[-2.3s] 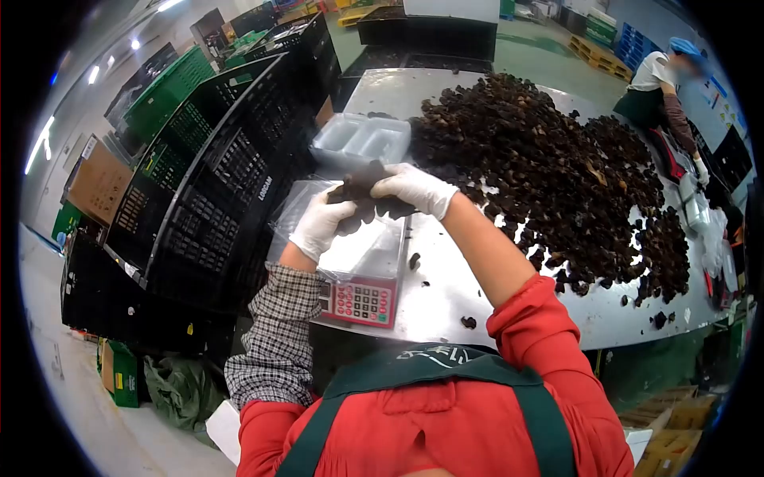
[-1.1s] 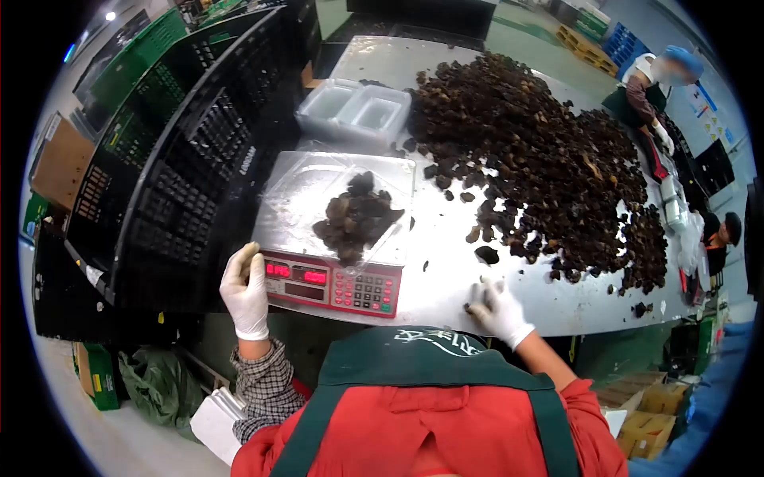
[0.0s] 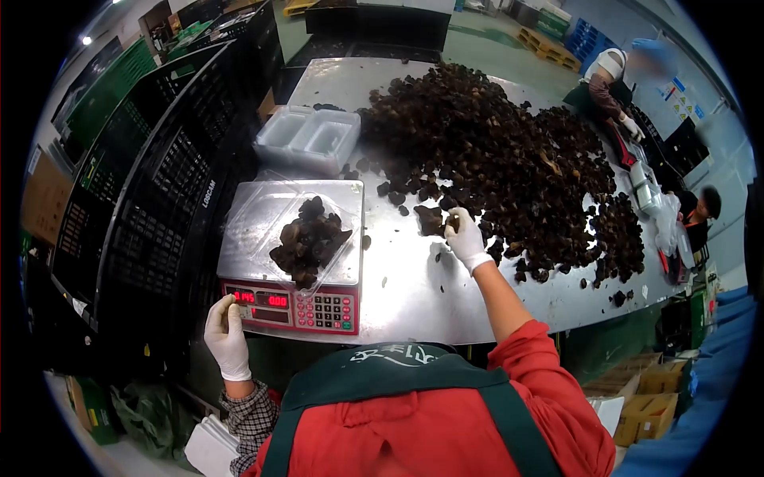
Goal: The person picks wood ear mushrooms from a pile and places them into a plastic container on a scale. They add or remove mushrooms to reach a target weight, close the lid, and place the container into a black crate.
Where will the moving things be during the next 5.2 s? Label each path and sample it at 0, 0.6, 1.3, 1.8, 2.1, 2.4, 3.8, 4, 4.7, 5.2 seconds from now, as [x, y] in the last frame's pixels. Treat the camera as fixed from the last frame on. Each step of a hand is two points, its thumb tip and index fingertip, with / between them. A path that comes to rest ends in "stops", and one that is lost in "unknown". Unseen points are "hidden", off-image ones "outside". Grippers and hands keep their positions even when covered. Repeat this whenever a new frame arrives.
clear plastic clamshell container: [296, 233] [296, 233] [296, 233] [296, 233] [296, 233] [296, 233] [307, 247] [303, 233] [115, 103] hidden
handful of wood ear mushrooms: [309, 242] [309, 242] [309, 242] [309, 242] [309, 242] [309, 242] [298, 246] [302, 237] [120, 110] hidden
small clump of dark mushrooms: [434, 221] [323, 215] hidden hidden hidden hidden hidden hidden hidden hidden
small brown mushroom piece: hidden hidden hidden [402, 217] [332, 219] [318, 215] hidden hidden hidden hidden
left hand: [233, 307]/[231, 297] [212, 312]/[208, 304] [210, 297]/[208, 288] [226, 292]/[221, 280] [319, 307]/[312, 287] [248, 287]/[242, 274] [274, 291]/[271, 288] [276, 289]/[268, 286] unknown
right hand: [450, 226]/[452, 213] [337, 218]/[320, 204] [326, 194]/[331, 187] [394, 228]/[400, 224] [326, 231]/[328, 223] [310, 216]/[315, 212] [353, 250]/[353, 247] [357, 247]/[357, 241] [339, 173]/[340, 120] [428, 309]/[427, 304]

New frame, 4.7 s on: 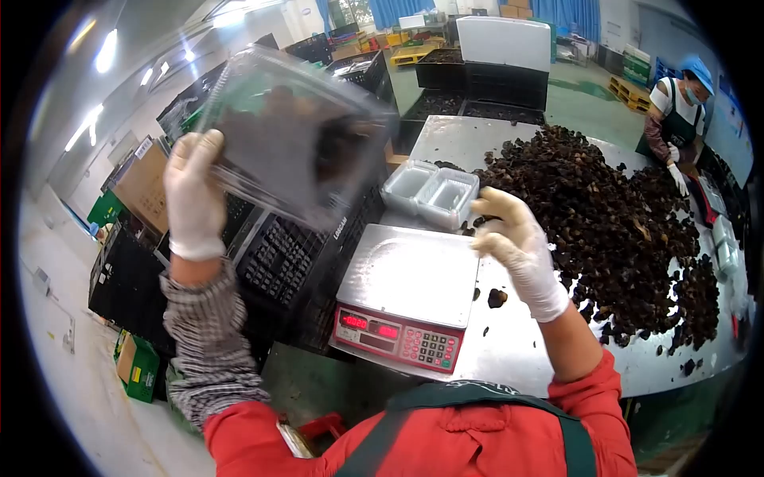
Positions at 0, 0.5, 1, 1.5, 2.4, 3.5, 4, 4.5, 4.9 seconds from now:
clear plastic clamshell container: hidden hidden hidden hidden [445, 206] [420, 268] stops
left hand: [219, 131]/[210, 137] [258, 203]/[261, 209] [244, 194]/[242, 198] [454, 159]/[449, 159] [449, 240]/[440, 236] [500, 298]/[500, 287] [560, 272]/[563, 262] [529, 275]/[531, 268] [566, 269]/[555, 253]
right hand: [485, 233]/[484, 193] [519, 359]/[519, 354] [518, 361]/[520, 354] [520, 363]/[521, 355] [529, 339]/[531, 331] [648, 397]/[657, 385] [579, 311]/[578, 304] [570, 309]/[568, 304] [584, 306]/[583, 297]

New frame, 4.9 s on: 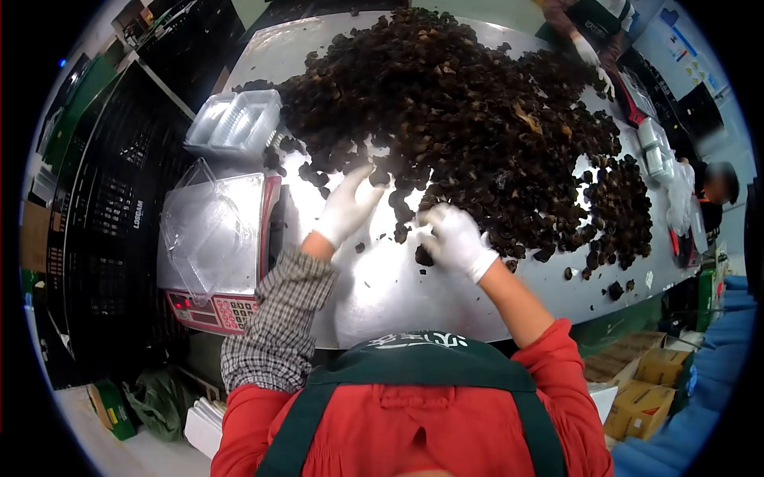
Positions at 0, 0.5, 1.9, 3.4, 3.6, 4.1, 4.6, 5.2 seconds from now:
left hand: [381, 191]/[369, 167] [407, 280]/[387, 234] [399, 292]/[387, 250] [332, 287]/[340, 265] [327, 294]/[335, 269] [347, 308]/[354, 282] [388, 316]/[393, 291] [401, 299]/[401, 275]
right hand: [428, 234]/[424, 222] [415, 236]/[414, 231] [475, 246]/[469, 235] [445, 321]/[473, 307] [347, 283]/[372, 254] [375, 316]/[407, 292] [392, 319]/[425, 294] [514, 329]/[544, 324]

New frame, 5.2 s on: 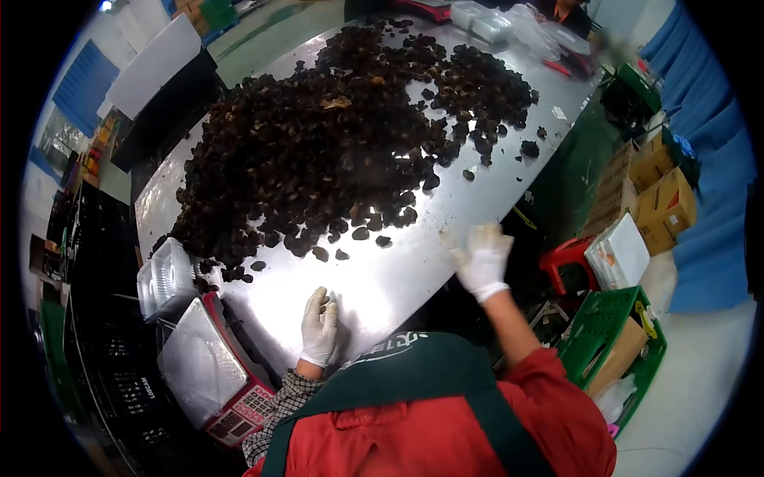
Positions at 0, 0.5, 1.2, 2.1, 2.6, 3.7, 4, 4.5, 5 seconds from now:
large tan mushroom piece: [337, 103] [337, 103] [337, 103] [328, 104] [353, 86] hidden hidden hidden hidden
left hand: [333, 306]/[323, 290] [350, 264]/[335, 243] [345, 275]/[325, 252] [316, 283]/[289, 270] [316, 288]/[294, 273] [318, 285]/[284, 271] [320, 284]/[281, 269] [321, 284]/[280, 269] [320, 282]/[274, 271]
right hand: [455, 255]/[477, 228] [488, 228]/[507, 204] [334, 276]/[323, 246] [335, 112]/[333, 96] [365, 78]/[358, 79] [296, 148]/[302, 124] [300, 244]/[290, 231] [269, 194]/[275, 175] [309, 163]/[308, 147]

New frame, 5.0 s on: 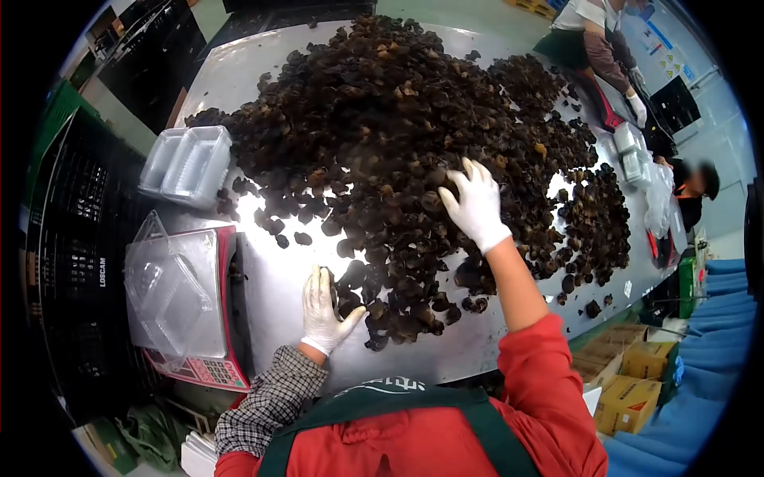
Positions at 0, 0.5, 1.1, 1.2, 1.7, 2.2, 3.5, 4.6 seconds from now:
handful of wood ear mushrooms: hidden hidden hidden hidden [375, 338] [380, 344] [390, 346] [402, 286]
left hand: [362, 311]/[325, 271] [361, 311]/[320, 270] [364, 331]/[323, 286] [365, 322]/[325, 280] [374, 373]/[368, 349] [377, 380]/[366, 346] [361, 390]/[347, 344] [393, 306]/[397, 273]
right hand: [442, 191]/[452, 171] [370, 297]/[369, 276] [372, 354]/[370, 329] [389, 326]/[391, 300] [395, 370]/[392, 350] [402, 369]/[400, 347] [436, 388]/[450, 346] [409, 304]/[405, 274]

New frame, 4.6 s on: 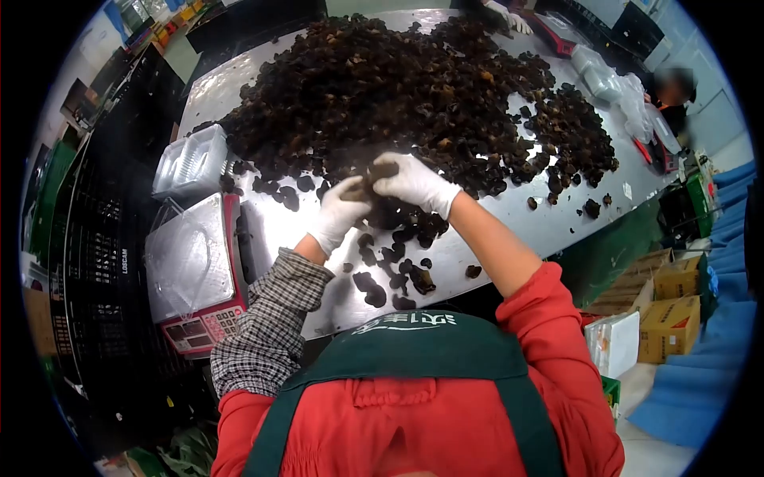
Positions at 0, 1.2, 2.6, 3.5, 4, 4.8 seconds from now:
handful of wood ear mushrooms: [380, 197] [195, 259] stops
small dark mushroom piece: hidden hidden [141, 270] [352, 268] hidden hidden
left hand: [368, 202]/[368, 178] [185, 289]/[158, 256] [136, 267]/[137, 264] [349, 291]/[359, 279] [412, 300]/[411, 294] [117, 299]/[123, 292]
right hand: [376, 188]/[371, 171] [163, 253]/[170, 238] [350, 261]/[347, 235] [434, 281]/[432, 277] [465, 276]/[469, 270] [166, 259]/[161, 238]

